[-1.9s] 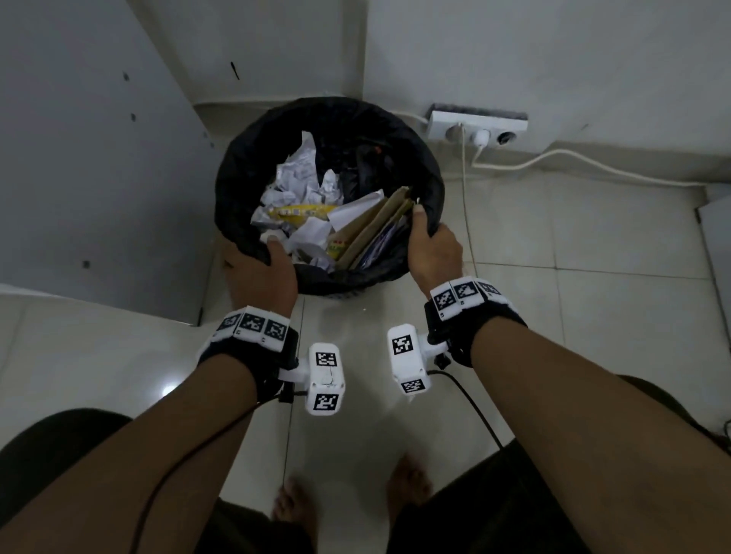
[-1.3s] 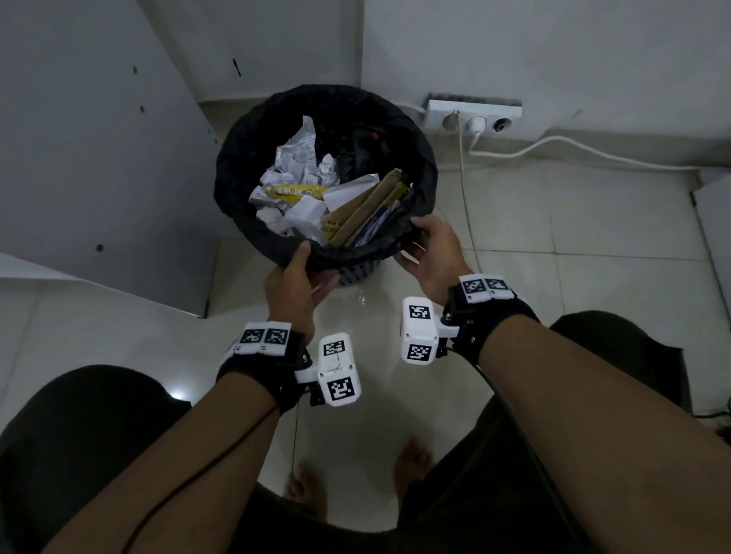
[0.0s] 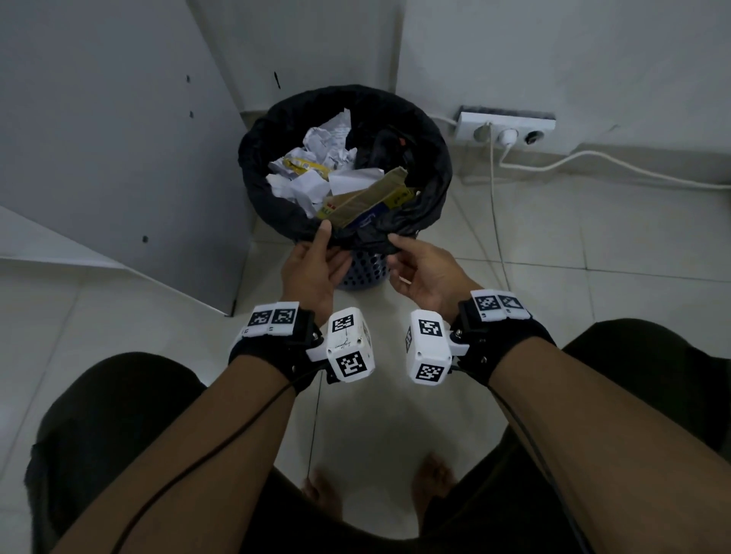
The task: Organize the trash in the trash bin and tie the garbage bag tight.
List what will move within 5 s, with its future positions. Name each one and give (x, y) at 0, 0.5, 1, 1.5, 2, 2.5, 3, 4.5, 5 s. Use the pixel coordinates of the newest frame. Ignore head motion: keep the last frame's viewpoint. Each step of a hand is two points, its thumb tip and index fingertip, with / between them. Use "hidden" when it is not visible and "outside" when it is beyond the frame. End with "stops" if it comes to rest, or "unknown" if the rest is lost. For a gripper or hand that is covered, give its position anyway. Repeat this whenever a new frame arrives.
black drawstring garbage bag: (345, 169) (345, 165) (339, 170) (338, 176) (328, 176) (329, 177) (321, 183) (315, 172) (308, 174)
blue perforated trash bin: (348, 198) (346, 196) (339, 198) (339, 198) (329, 202) (332, 203) (327, 210) (315, 205) (310, 208)
left hand: (328, 225)/(333, 232) (344, 233)/(348, 232) (331, 238)/(338, 243) (345, 242)/(353, 247) (334, 240)/(340, 249) (336, 244)/(340, 252) (333, 245)/(337, 257) (310, 232)/(316, 237) (330, 231)/(326, 232)
right hand: (389, 238)/(394, 244) (387, 214)/(388, 222) (370, 234)/(375, 238) (378, 228)/(382, 241) (380, 225)/(377, 239) (380, 223)/(383, 238) (377, 232)/(381, 241) (389, 211)/(381, 222) (387, 211)/(385, 229)

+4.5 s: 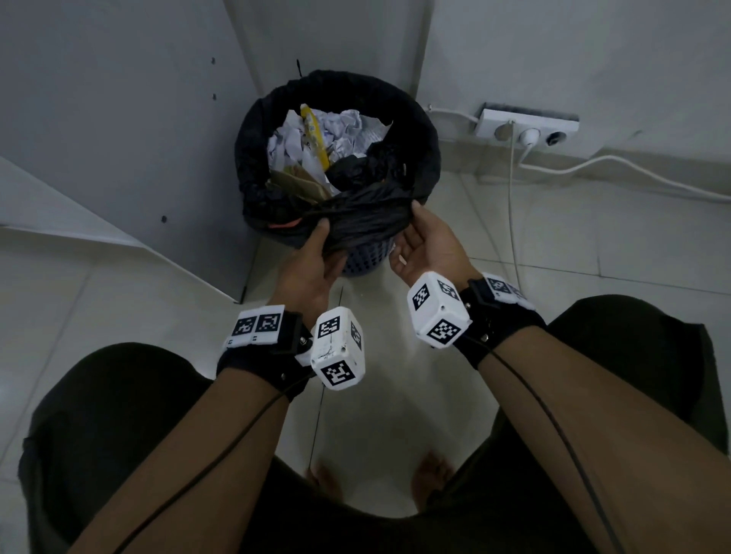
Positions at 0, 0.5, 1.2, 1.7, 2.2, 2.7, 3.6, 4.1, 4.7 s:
black drawstring garbage bag: (338, 160) (331, 161) (321, 161) (315, 157) (315, 171) (303, 176) (295, 187) (296, 214) (289, 234)
blue perforated trash bin: (342, 190) (338, 194) (339, 193) (335, 188) (329, 195) (296, 204) stops
left hand: (329, 220)/(333, 226) (350, 220)/(345, 221) (320, 207)/(322, 219) (335, 190)/(341, 195) (369, 209)/(366, 211) (303, 206)/(207, 194) (360, 219)/(350, 208) (327, 216)/(333, 209) (368, 192)/(407, 177)
right hand: (409, 204)/(402, 213) (407, 203)/(404, 221) (402, 192)/(406, 213) (408, 180)/(406, 193) (410, 191)/(409, 204) (379, 175)/(390, 177) (391, 172)/(402, 175) (387, 173)/(397, 177) (392, 221)/(396, 217)

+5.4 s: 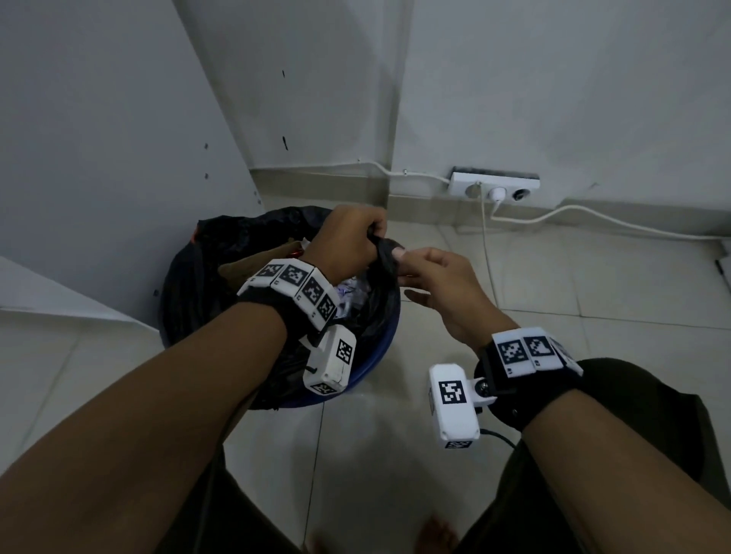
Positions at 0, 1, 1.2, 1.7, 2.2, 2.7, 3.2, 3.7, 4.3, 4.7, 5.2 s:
black drawstring garbage bag: (280, 299) (284, 309) (281, 307) (295, 324) (299, 321) (291, 292) (310, 318) (351, 278) (384, 255) (376, 248) (385, 245)
left hand: (370, 249)/(376, 245) (357, 263)/(363, 267) (354, 275)/(360, 273) (272, 216)/(272, 217) (242, 223)/(243, 226) (216, 168)/(223, 173) (234, 242)/(227, 253) (288, 228)/(283, 245) (391, 166)/(408, 150) (369, 131)/(367, 112) (367, 74)/(374, 82)
right hand: (400, 252)/(402, 263) (364, 237)/(363, 246) (356, 206)/(369, 226) (334, 230)/(350, 235) (343, 209)/(345, 209) (330, 155)/(329, 160) (353, 245)/(372, 243) (412, 209)/(416, 214) (403, 119)/(396, 143) (396, 91)/(391, 101) (413, 75)/(428, 59)

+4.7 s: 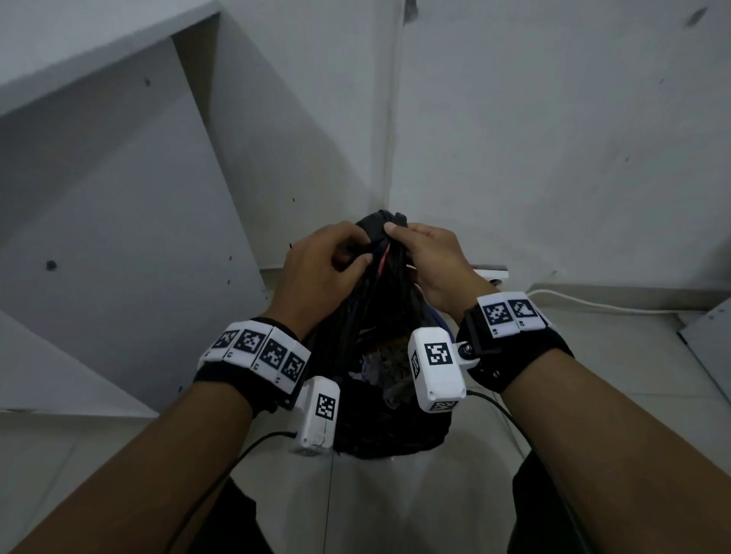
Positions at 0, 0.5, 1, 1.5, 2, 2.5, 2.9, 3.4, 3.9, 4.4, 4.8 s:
black drawstring garbage bag: (379, 340) (386, 337) (370, 310) (376, 314) (386, 322) (399, 346) (409, 353) (415, 339) (426, 339) (434, 343) (416, 326)
left hand: (370, 256)/(368, 244) (368, 222)/(372, 225) (345, 100)/(359, 112) (338, 61)/(347, 80) (406, 160)/(404, 179) (402, 245)/(399, 238) (428, 263)/(413, 271) (448, 264)/(429, 239) (469, 267)/(462, 238) (472, 252)/(466, 250) (458, 86)/(450, 127)
right hand: (387, 228)/(384, 234) (399, 219)/(408, 207) (369, 210)/(385, 183) (360, 218)/(368, 212) (380, 197)/(372, 208) (426, 294)/(428, 286) (454, 338)/(463, 327) (482, 310)/(484, 301) (490, 276)/(494, 262) (542, 226)/(535, 229) (516, 120)/(508, 128)

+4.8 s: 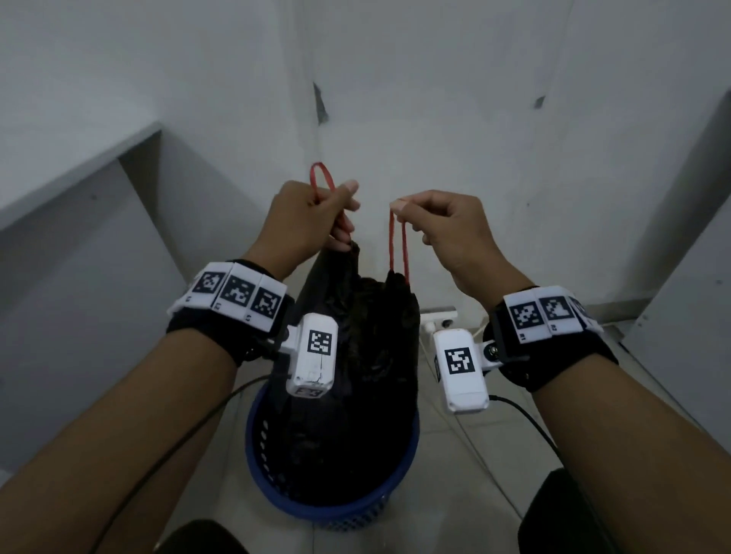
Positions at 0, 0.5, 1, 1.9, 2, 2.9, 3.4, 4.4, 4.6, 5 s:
black drawstring garbage bag: (352, 383) (335, 361) (329, 361) (327, 378) (327, 379) (323, 397) (324, 393) (330, 377) (329, 372) (329, 378)
left hand: (353, 183)/(355, 211) (324, 64)/(311, 91) (284, 61)/(282, 57) (323, 200)/(342, 224) (316, 200)/(333, 223) (306, 240)/(319, 246) (306, 248)/(322, 255) (276, 220)/(290, 217) (253, 235)/(262, 237) (221, 282)/(230, 280)
right hand: (400, 203)/(398, 208) (356, 72)/(352, 78) (321, 136)/(321, 138) (352, 130)/(349, 134) (365, 168)/(350, 192) (320, 262)/(304, 273) (339, 258)/(318, 270) (392, 232)/(390, 238) (420, 238)/(421, 245) (449, 262)/(438, 263)

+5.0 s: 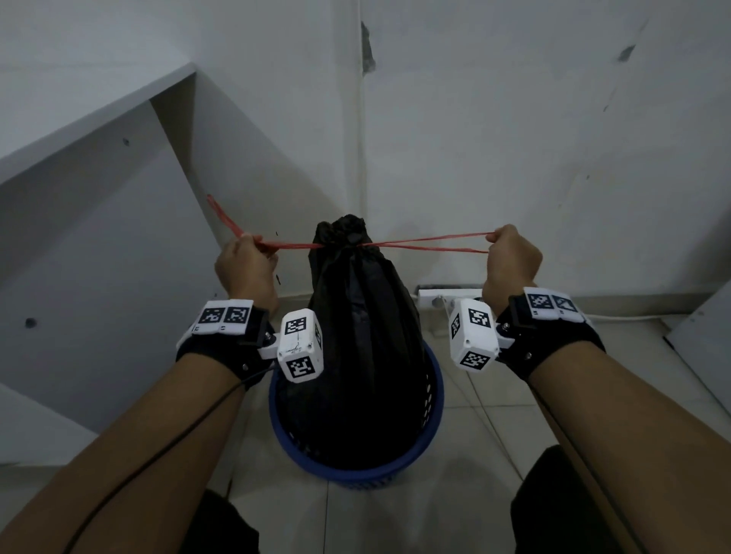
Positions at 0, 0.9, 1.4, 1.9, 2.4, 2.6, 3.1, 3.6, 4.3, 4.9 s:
black drawstring garbage bag: (356, 348) (362, 341) (366, 332) (357, 328) (373, 339) (368, 334) (389, 349) (377, 345) (380, 341) (393, 334)
left hand: (252, 240)/(261, 239) (362, 343)/(282, 299) (387, 357)/(369, 330) (398, 374)/(366, 315) (381, 349)/(376, 344) (391, 361)/(335, 311) (388, 348)/(380, 348) (421, 374)/(396, 324) (399, 347)/(381, 322) (394, 353)/(391, 364)
right hand: (496, 236)/(484, 237) (389, 293)/(389, 311) (359, 325)/(372, 302) (370, 296)/(367, 301) (365, 314)/(375, 301) (390, 299)/(396, 293) (385, 312)/(394, 302) (387, 306)/(386, 300) (380, 307)/(385, 298) (371, 284)/(388, 266)

